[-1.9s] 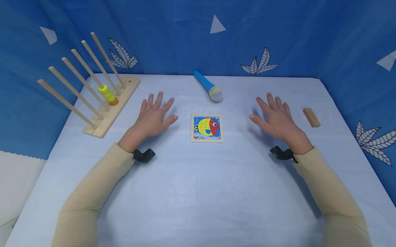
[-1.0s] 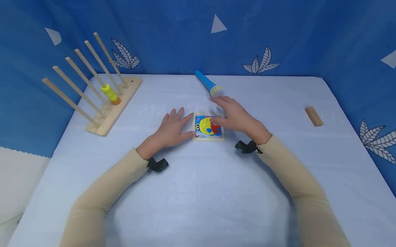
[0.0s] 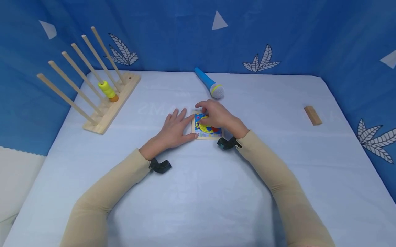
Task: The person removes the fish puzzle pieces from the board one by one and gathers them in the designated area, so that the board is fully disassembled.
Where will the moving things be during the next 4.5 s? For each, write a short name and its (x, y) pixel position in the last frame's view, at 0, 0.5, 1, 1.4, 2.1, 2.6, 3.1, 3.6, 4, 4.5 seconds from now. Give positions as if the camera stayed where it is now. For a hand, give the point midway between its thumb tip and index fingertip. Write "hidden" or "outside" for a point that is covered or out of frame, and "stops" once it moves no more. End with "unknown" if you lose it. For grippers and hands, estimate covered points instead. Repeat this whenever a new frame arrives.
blue corner puzzle piece: (199, 117) (199, 117) (199, 117) (199, 117) (199, 117) (199, 117) (200, 115) (204, 113) (238, 111) (240, 114)
right hand: (196, 114) (196, 115) (196, 116) (196, 115) (195, 115) (195, 116) (197, 117) (201, 111) (236, 108) (240, 111)

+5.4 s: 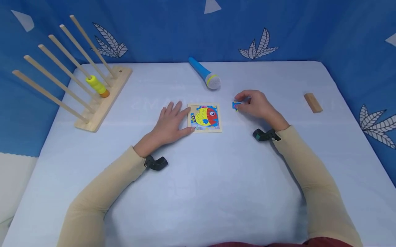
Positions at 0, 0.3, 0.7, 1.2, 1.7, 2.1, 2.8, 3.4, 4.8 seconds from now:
right hand: (238, 103) (237, 104) (237, 103) (237, 101) (234, 95) (207, 103) (201, 108) stops

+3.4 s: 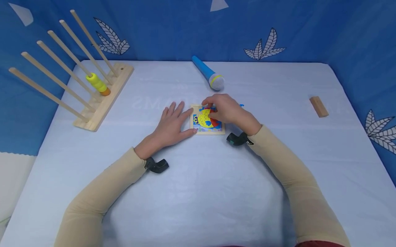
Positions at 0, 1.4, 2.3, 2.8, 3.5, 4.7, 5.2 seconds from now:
yellow and blue fish-back puzzle piece: (207, 111) (207, 109) (214, 105) (248, 102) (250, 107) stops
right hand: (204, 110) (204, 111) (214, 103) (250, 100) (253, 105) stops

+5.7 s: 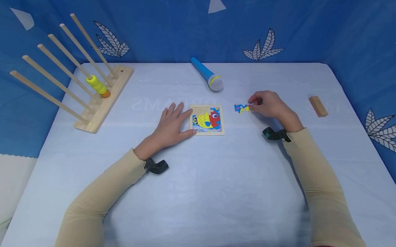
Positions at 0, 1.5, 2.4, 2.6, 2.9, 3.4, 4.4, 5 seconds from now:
right hand: (251, 105) (230, 101) (213, 110) stops

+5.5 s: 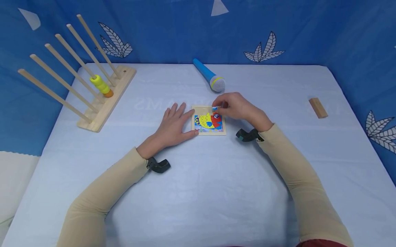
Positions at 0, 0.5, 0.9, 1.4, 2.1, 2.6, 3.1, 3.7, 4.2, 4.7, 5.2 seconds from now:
red and blue fish-eye puzzle piece: (217, 110) (223, 106) (255, 106) (262, 107) stops
right hand: (214, 109) (223, 104) (254, 103) (264, 104) (263, 105) (262, 106) (262, 106) (261, 104) (262, 103) (242, 101) (202, 109)

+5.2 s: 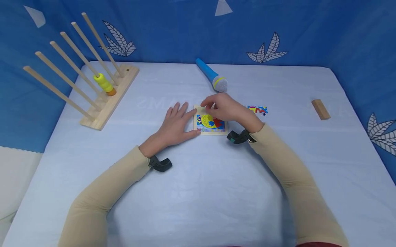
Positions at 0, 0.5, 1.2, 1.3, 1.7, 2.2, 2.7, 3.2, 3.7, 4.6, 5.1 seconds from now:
yellow and blue fish-tail puzzle piece: (200, 119) (200, 119) (201, 119) (201, 119) (202, 118) (204, 117) (205, 112) (208, 108) (232, 105) (242, 120) (242, 118)
right hand: (204, 109) (200, 113) (199, 119) (199, 119) (200, 120) (204, 114) (207, 109) (208, 103) (233, 101) (245, 117) (246, 117)

